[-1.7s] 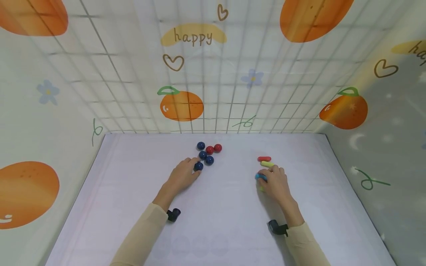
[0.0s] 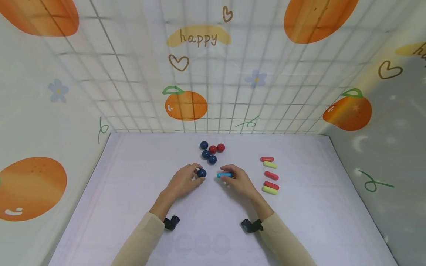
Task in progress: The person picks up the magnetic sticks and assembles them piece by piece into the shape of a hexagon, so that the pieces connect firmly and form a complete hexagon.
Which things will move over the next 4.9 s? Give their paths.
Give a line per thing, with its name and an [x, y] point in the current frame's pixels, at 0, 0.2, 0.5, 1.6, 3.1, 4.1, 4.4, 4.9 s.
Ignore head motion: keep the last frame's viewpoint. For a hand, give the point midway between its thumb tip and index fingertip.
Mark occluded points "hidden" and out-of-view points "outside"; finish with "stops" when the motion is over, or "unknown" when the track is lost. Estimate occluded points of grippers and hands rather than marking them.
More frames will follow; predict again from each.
dark blue magnetic ball: [202, 173] [202, 173] [203, 173] [200, 176] [195, 176] stops
light blue magnetic stick: [225, 175] [220, 175] [216, 174] [211, 175] [205, 175] stops
dark blue magnetic ball: [212, 159] [212, 159] [212, 159] [212, 159] [212, 159] [213, 159] [215, 162] [214, 169]
right hand: [219, 172] [215, 173] [212, 173] [213, 172] [215, 163] [213, 159] [214, 162] [214, 168]

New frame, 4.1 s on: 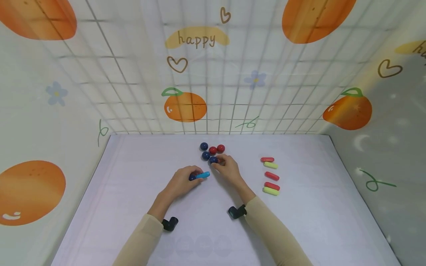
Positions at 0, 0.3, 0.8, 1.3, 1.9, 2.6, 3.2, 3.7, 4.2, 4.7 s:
dark blue magnetic ball: [213, 160] [215, 163] [214, 170] [213, 171] [209, 174] [208, 174] stops
red magnetic stick: [272, 176] [272, 176] [272, 176] [272, 176] [272, 176] [272, 176] [272, 176] [272, 176] [273, 176] [259, 172]
right hand: [213, 160] [214, 163] [214, 169] [213, 171] [210, 174] [227, 171] [256, 170] [270, 172] [272, 177] [259, 173]

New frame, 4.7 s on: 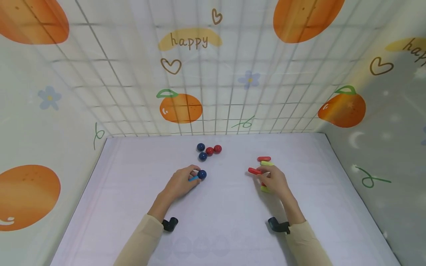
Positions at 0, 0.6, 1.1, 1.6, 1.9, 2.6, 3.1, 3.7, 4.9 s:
light blue magnetic stick: [194, 178] [192, 178] [192, 178] [192, 178] [191, 178] [189, 186] [187, 193] hidden hidden
dark blue magnetic ball: [202, 174] [200, 175] [200, 174] [200, 174] [199, 174] [197, 176] [194, 176] [194, 176] [191, 175]
red magnetic stick: [255, 171] [228, 172] [218, 173] [213, 174] [211, 174] [209, 176] [205, 176] [204, 176] [200, 175]
right hand: [256, 172] [229, 172] [219, 173] [213, 175] [212, 175] [209, 175] [206, 176] [206, 176] [220, 148]

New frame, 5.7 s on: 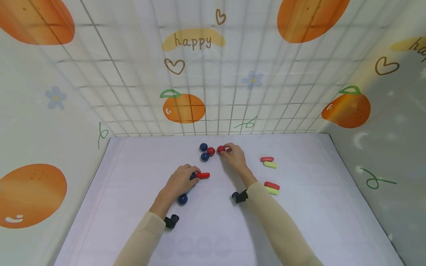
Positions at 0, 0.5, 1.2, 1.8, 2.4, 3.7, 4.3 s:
dark blue magnetic ball: [182, 199] [182, 199] [182, 199] [182, 199] [184, 204] [188, 212] [188, 212]
dark blue magnetic ball: [193, 176] [193, 176] [194, 175] hidden hidden [183, 189] [183, 189]
red magnetic stick: [203, 175] [203, 175] [203, 174] [203, 174] [202, 174] [194, 176] [194, 176]
red magnetic ball: [221, 150] [221, 161] [214, 172] [214, 172] [211, 173] [200, 173] [200, 173]
left hand: [198, 176] [199, 176] [199, 176] [207, 172] [207, 173] [198, 174] [197, 174]
right hand: [221, 149] [221, 161] [214, 172] [214, 172] [214, 172] [254, 171] [274, 163]

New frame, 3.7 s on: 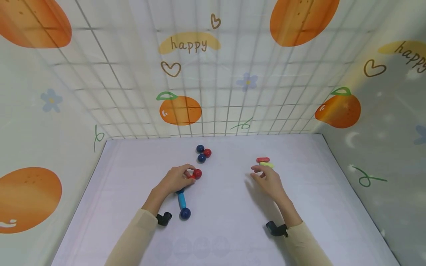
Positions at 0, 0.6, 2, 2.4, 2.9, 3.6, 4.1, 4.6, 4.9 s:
dark blue magnetic ball: [185, 214] [185, 214] hidden [185, 214] [185, 214] [186, 213] [186, 219] [187, 222] [188, 223]
light blue magnetic stick: [182, 201] [182, 201] hidden [182, 201] [181, 201] [181, 200] [181, 207] [181, 211] [182, 211]
dark blue magnetic ball: [180, 191] [180, 191] hidden [180, 191] [179, 191] [179, 191] [176, 195] [176, 198] [176, 200]
red magnetic stick: [191, 177] [191, 177] hidden [191, 177] [191, 177] [190, 177] [183, 189] [183, 192] [182, 193]
yellow magnetic stick: [266, 164] [266, 164] [240, 167] [224, 172] [211, 173] [207, 174] [204, 175] stops
right hand: [250, 171] [269, 163] [242, 168] [226, 172] [213, 173] [209, 173] [207, 174] stops

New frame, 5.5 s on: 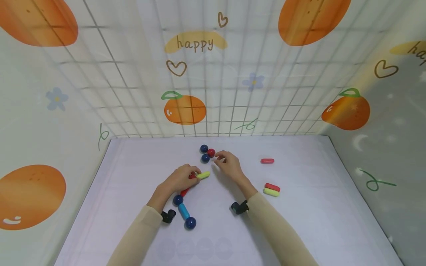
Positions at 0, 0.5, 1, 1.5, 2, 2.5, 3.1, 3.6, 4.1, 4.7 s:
red magnetic ball: [211, 153] [211, 153] [212, 152] [213, 153] [217, 162] [213, 170] [214, 172] stops
left hand: [200, 178] [200, 178] [200, 178] [199, 178] [199, 178] [199, 177] [199, 178] [202, 177] [211, 175] [208, 174]
right hand: [213, 158] [212, 152] [212, 152] [212, 152] [215, 162] [213, 170] [213, 172] [214, 175] [214, 175] [222, 174]

